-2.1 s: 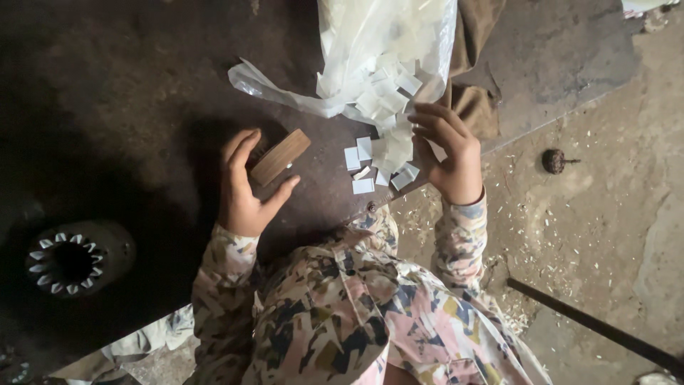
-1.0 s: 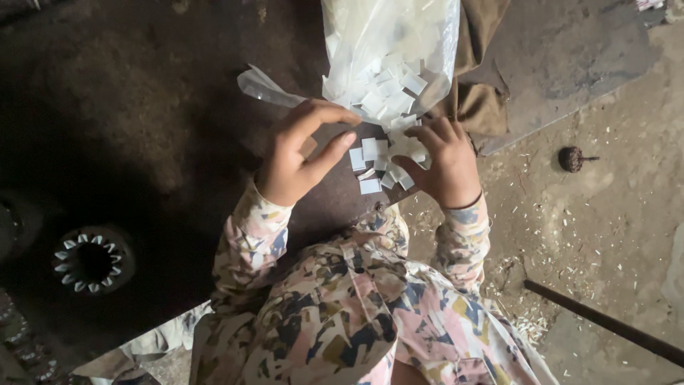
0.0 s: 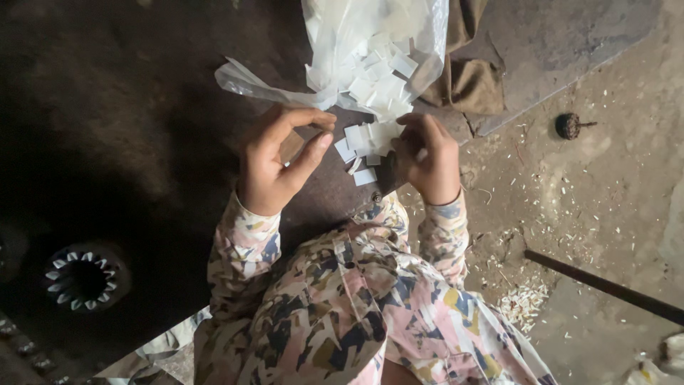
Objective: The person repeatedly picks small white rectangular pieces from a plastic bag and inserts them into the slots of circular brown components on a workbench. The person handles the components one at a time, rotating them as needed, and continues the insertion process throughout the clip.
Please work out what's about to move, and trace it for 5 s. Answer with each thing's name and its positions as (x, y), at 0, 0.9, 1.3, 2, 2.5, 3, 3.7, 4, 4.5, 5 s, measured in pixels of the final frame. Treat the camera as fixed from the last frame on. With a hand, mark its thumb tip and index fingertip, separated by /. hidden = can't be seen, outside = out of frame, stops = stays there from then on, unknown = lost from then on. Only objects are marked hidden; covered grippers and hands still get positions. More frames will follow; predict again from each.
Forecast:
brown slotted stator ring: (291, 145) hidden hidden hidden hidden (262, 163) (230, 155) (231, 156) (231, 153) (230, 150)
small white insulation piece: hidden (329, 150) (332, 122) (328, 122) (318, 153) (369, 132) (259, 160) (263, 165) (256, 168) hidden
left hand: (326, 132)/(323, 120) (323, 136)/(325, 114) (312, 125)/(308, 113) (317, 134)/(308, 139) (306, 147)/(284, 150) (282, 154)/(267, 128) (210, 133)/(222, 119) (213, 134)/(225, 121) stops
right hand: (397, 140)/(402, 122) (343, 160)/(343, 146) (349, 132)/(355, 107) (349, 130)/(346, 124) (333, 174)/(326, 152) (365, 140)/(377, 129) (268, 164)/(276, 161) (268, 169)/(268, 161) (266, 171)/(263, 165) (260, 165)/(262, 158)

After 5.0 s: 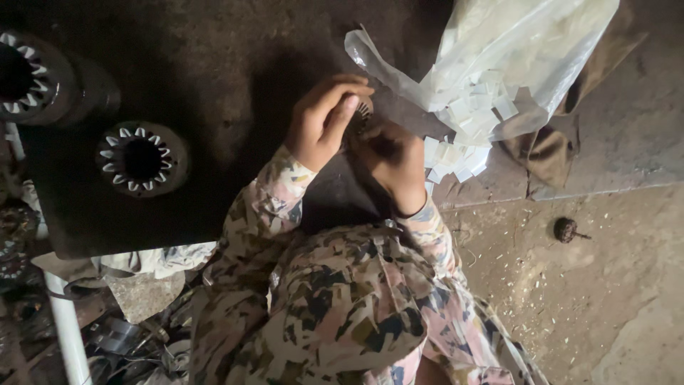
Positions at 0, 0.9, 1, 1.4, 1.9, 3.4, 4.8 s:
brown slotted stator ring: (356, 114) (358, 116) (358, 117) (356, 121) (371, 117) hidden (388, 145)
small white insulation piece: hidden hidden hidden hidden hidden (467, 132) (430, 97)
left hand: (355, 96)/(367, 90) (356, 99)/(368, 92) (355, 99)/(367, 92) (352, 96)/(364, 91) (364, 101)/(374, 97) (445, 117)/(452, 106) (418, 87)/(399, 83)
right hand: (357, 140)/(362, 135) (357, 154)/(359, 144) (358, 152)/(362, 145) (357, 146)/(361, 139) (453, 164)/(465, 158) (475, 144)/(479, 130) (451, 114)/(454, 108)

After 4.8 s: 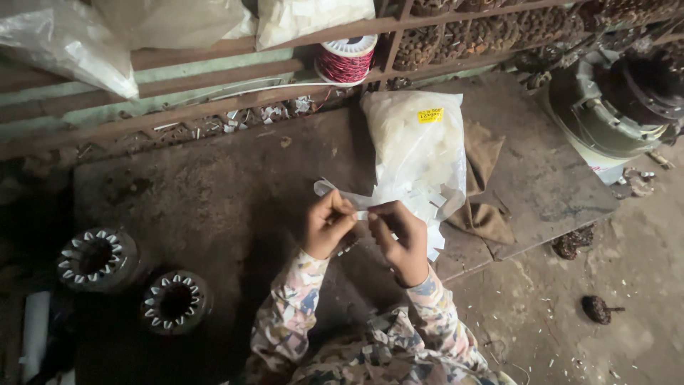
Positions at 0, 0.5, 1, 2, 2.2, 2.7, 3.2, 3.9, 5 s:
brown slotted stator ring: (344, 240) (344, 240) (345, 240) (327, 253) (321, 254) (318, 250) (317, 249) (319, 259) (324, 263)
small white insulation piece: (361, 215) (352, 229) (406, 241) (342, 275) (338, 279) (338, 274) (336, 272) (335, 284) (338, 282)
left hand: (355, 214)/(343, 216) (344, 226)/(338, 223) (356, 245)/(357, 222) (338, 242)/(334, 233) (331, 245)/(325, 241) (329, 244)/(318, 242) (330, 244)/(320, 240) (329, 255)/(318, 253) (332, 254)/(323, 249)
right hand: (372, 217)/(373, 214) (366, 252)/(362, 231) (400, 243)/(411, 235) (344, 281)/(351, 274) (342, 284)/(347, 276) (345, 286)/(342, 274) (340, 290)/(344, 274) (346, 286)/(347, 277) (346, 284)/(348, 279)

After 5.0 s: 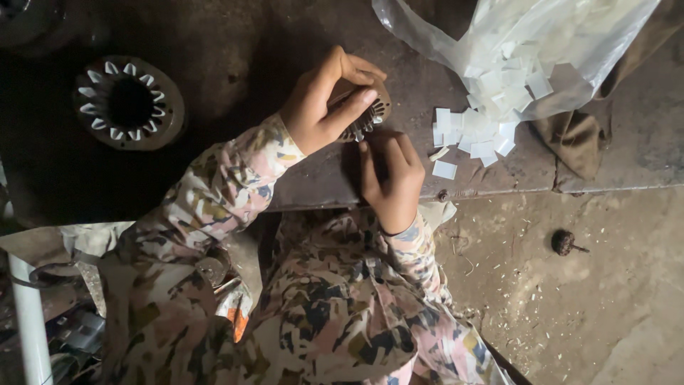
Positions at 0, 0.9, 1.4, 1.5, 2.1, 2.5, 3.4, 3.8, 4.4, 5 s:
brown slotted stator ring: (361, 110) (365, 123) (379, 124) (378, 120) (382, 120) (388, 118) (378, 122) (366, 129) (348, 135) (348, 135)
small white insulation piece: (445, 170) (445, 170) (445, 170) (437, 171) (452, 213) (467, 185) (410, 166) (392, 176) (402, 135) (401, 125)
left hand: (370, 97)/(360, 82) (374, 96)/(367, 79) (379, 111)/(371, 86) (377, 110)/(372, 91) (382, 126)/(378, 107) (381, 126)/(377, 109) (388, 127)/(381, 109) (386, 137)/(376, 114) (381, 140)/(381, 117) (381, 130)/(369, 127)
right hand: (367, 143)/(372, 139) (360, 149)/(372, 151) (418, 194)/(447, 175) (409, 198)/(437, 176) (441, 193)/(443, 181) (460, 159)/(467, 144) (419, 182)/(422, 165) (401, 192)/(402, 179) (417, 137)/(419, 132) (418, 130)/(428, 128)

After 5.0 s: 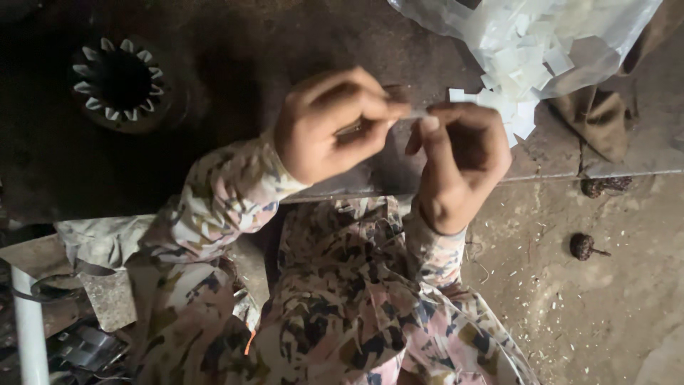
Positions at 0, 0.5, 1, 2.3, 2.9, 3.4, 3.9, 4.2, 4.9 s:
brown slotted stator ring: (372, 109) (372, 109) (372, 109) (345, 74) (344, 67) (349, 72) (349, 79) (350, 79) (371, 105)
small white insulation piece: (415, 113) (341, 212) (330, 226) (357, 114) (358, 113) (364, 97) (355, 119) hidden hidden
left hand: (395, 119)/(384, 116) (335, 219)/(312, 224) (326, 220)/(308, 220) (354, 93)/(335, 56) (353, 86)/(331, 49) (355, 90)/(333, 51) (355, 98)/(333, 55) (361, 100)/(342, 57) (373, 127)/(361, 82)
right hand: (432, 118)/(441, 116) (365, 220)/(360, 211) (333, 236)/(334, 218) (362, 132)/(367, 119) (365, 138)/(368, 120) (361, 132)/(360, 112) (365, 125)/(382, 120) (363, 121)/(381, 122) (486, 141)/(517, 135)

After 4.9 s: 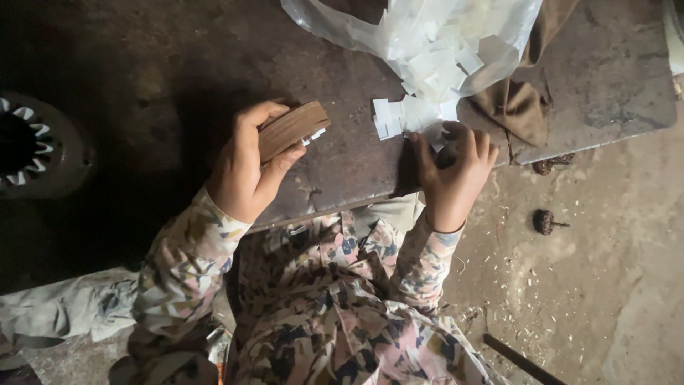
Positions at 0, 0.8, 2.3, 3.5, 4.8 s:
brown slotted stator ring: (293, 130) (279, 125) (279, 125) (251, 116) (253, 115)
small white insulation piece: (436, 139) (318, 204) (298, 206) hidden (271, 146)
left hand: (301, 150)/(279, 109) (299, 215)/(283, 186) (277, 193)/(270, 188) (264, 125)/(240, 93) (267, 125)/(245, 89)
right hand: (420, 139)/(446, 129) (336, 216)/(350, 186) (300, 213)/(305, 198) (280, 155)/(274, 142) (279, 153)/(281, 143)

